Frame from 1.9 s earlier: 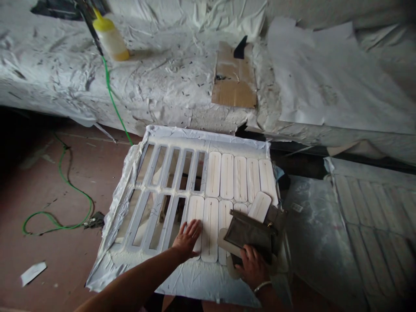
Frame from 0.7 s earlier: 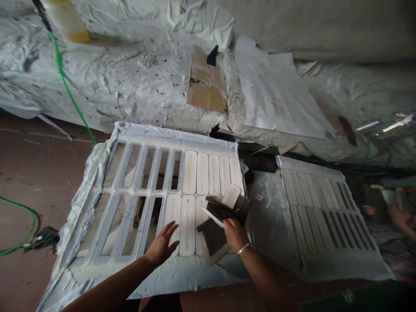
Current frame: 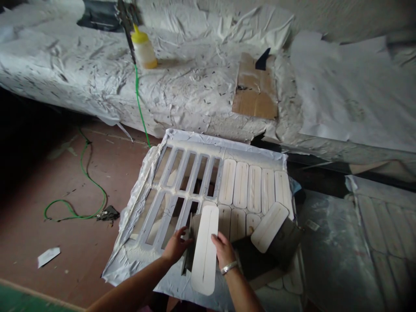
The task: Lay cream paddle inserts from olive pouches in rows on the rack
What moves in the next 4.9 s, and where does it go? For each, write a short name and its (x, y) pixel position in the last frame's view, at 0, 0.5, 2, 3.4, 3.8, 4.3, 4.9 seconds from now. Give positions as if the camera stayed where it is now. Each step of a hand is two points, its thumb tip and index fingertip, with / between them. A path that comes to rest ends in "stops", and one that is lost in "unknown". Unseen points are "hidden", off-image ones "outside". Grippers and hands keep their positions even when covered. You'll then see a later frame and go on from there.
cream paddle insert with olive pouch: (205, 249) (197, 232) (189, 227) (190, 227) (191, 220) stops
cream paddle insert with olive pouch: (270, 228) (270, 228) (270, 228) (270, 228) (270, 228) (281, 227) (193, 237)
left hand: (189, 239)/(186, 227) (194, 229)/(191, 231) (183, 229)/(179, 236) (184, 230)/(180, 235) (187, 229)/(190, 221) (197, 236)/(201, 225) (182, 235)/(182, 232)
right hand: (211, 233)/(209, 236) (203, 222)/(201, 227) (196, 225)/(196, 232) (197, 223)/(198, 206) (210, 219)/(214, 207) (265, 234)/(290, 236) (207, 258)/(202, 228)

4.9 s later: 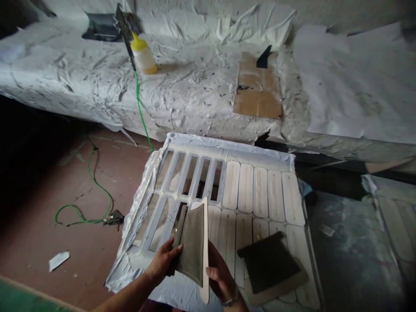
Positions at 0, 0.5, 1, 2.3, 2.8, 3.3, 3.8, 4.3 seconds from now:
cream paddle insert with olive pouch: (194, 247) (182, 241) (170, 223) (174, 230) (175, 230) (175, 229) (178, 222) (178, 222)
left hand: (183, 245)/(184, 240) (176, 242)/(172, 251) (170, 224)/(163, 230) (171, 224)/(166, 230) (172, 224)/(167, 231) (176, 232)/(175, 224) (174, 251)/(179, 228) (202, 271)/(200, 241)
right hand: (209, 272)/(203, 238) (179, 256)/(187, 232) (169, 237)/(180, 225) (180, 233)/(179, 238) (181, 232)/(182, 237) unknown

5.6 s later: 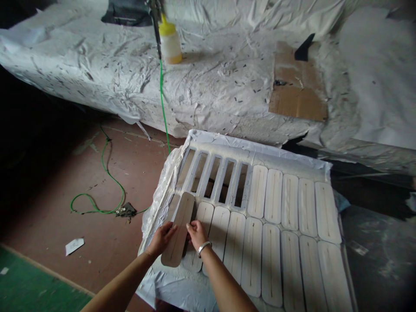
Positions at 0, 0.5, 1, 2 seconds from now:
left hand: (177, 228)/(173, 233) (172, 231)/(166, 238) (175, 228)/(172, 235) (178, 230)/(172, 235)
right hand: (187, 224)/(188, 226) (180, 231)/(181, 234) (186, 227)/(187, 232) (190, 228)/(196, 228)

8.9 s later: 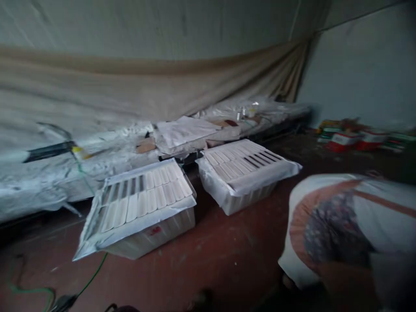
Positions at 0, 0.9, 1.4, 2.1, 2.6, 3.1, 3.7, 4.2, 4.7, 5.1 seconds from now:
cream paddle insert with olive pouch: hidden hidden (125, 208) (82, 216) (100, 211) (102, 214) (108, 213) (100, 209) (98, 213) (100, 216)

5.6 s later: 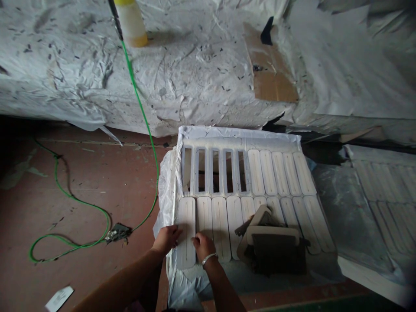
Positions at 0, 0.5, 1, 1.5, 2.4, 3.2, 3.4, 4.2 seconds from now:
cream paddle insert with olive pouch: (186, 232) (186, 230) (185, 228) (188, 220) stops
cream paddle insert with olive pouch: (276, 250) (276, 250) (276, 250) (276, 250) (238, 225) (198, 179) (196, 172) (198, 173)
left hand: (181, 230)/(177, 238) (181, 226)/(177, 233) (181, 227)/(175, 229) (191, 241)/(196, 227) (238, 216)/(226, 193) (189, 172)/(187, 163) (187, 160)/(187, 162) (190, 160)/(191, 165)
right hand: (194, 238)/(193, 241) (193, 236)/(194, 240) (193, 238)/(195, 239) (220, 242)/(221, 236) (272, 223)/(256, 211) (196, 149)/(196, 154) (187, 152)/(195, 150) (190, 148)/(196, 148)

